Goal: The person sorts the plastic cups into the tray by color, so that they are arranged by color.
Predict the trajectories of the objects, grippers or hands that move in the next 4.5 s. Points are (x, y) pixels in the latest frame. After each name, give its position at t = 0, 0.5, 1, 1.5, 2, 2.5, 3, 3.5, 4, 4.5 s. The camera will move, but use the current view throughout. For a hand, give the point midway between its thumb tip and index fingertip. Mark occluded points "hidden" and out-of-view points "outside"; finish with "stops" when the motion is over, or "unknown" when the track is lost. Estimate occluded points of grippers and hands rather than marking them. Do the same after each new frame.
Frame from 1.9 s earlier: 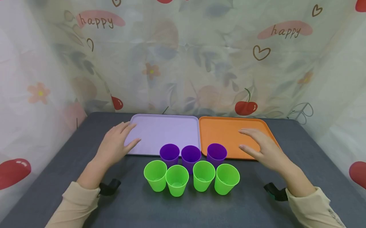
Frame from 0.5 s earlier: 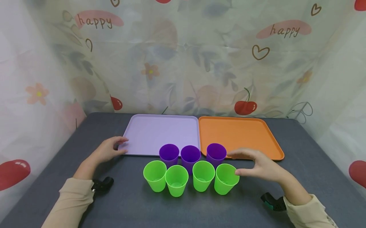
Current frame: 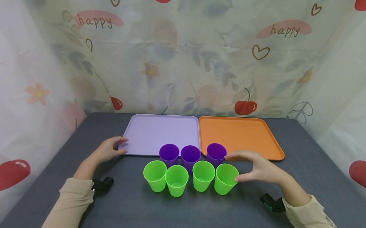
green plastic cup: (226, 179) (226, 179) (227, 179) (232, 172) (236, 163) (232, 152) (218, 140) (205, 132) (192, 124) (178, 122)
right hand: (228, 167) (226, 173) (227, 172) (232, 166) (237, 157) (234, 145) (220, 134) (206, 126) (192, 119) (177, 117)

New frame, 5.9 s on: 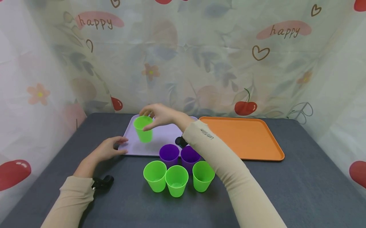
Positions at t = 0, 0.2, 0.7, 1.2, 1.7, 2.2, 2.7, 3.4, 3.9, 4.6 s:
green plastic cup: (144, 129) (141, 131) (137, 133) (138, 137) stops
right hand: (144, 123) (140, 124) (136, 126) (136, 130) (135, 132) (139, 124) (163, 127) (197, 150) (205, 164) (203, 169)

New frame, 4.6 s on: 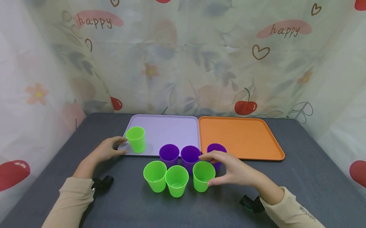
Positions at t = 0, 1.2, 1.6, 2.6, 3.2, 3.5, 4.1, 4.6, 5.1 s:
green plastic cup: (202, 176) (206, 175) (209, 169) (207, 148) (199, 133) (192, 128) (180, 126) (172, 129) (164, 129)
right hand: (203, 169) (205, 165) (208, 160) (208, 140) (198, 127) (191, 121) (179, 119) (170, 121) (163, 123)

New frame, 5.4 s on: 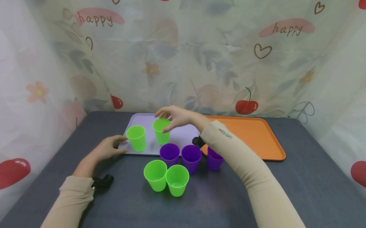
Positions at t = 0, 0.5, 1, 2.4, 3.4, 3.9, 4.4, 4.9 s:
green plastic cup: (162, 131) (162, 130) (157, 130) (155, 138) stops
right hand: (160, 124) (159, 124) (154, 124) (152, 130) (165, 126) (180, 141) (185, 155) (183, 164)

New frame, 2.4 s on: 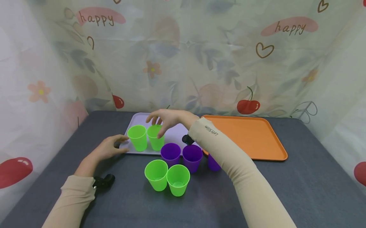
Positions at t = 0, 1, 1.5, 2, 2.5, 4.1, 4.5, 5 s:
green plastic cup: (178, 180) (178, 180) (178, 180) (178, 180) (178, 180) (179, 179) (181, 178) (183, 172)
right hand: (153, 130) (166, 125) (181, 140) (186, 155) (184, 164) (179, 172) (181, 170) (184, 165)

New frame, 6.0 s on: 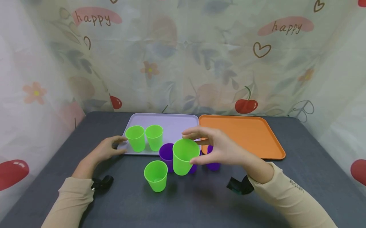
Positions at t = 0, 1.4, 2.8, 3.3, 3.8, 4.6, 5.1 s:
green plastic cup: (185, 156) (186, 129) (179, 120) (177, 121) (177, 126) (175, 134) (174, 135)
right hand: (187, 146) (186, 119) (178, 111) (176, 114) (175, 118) (172, 126) (170, 128)

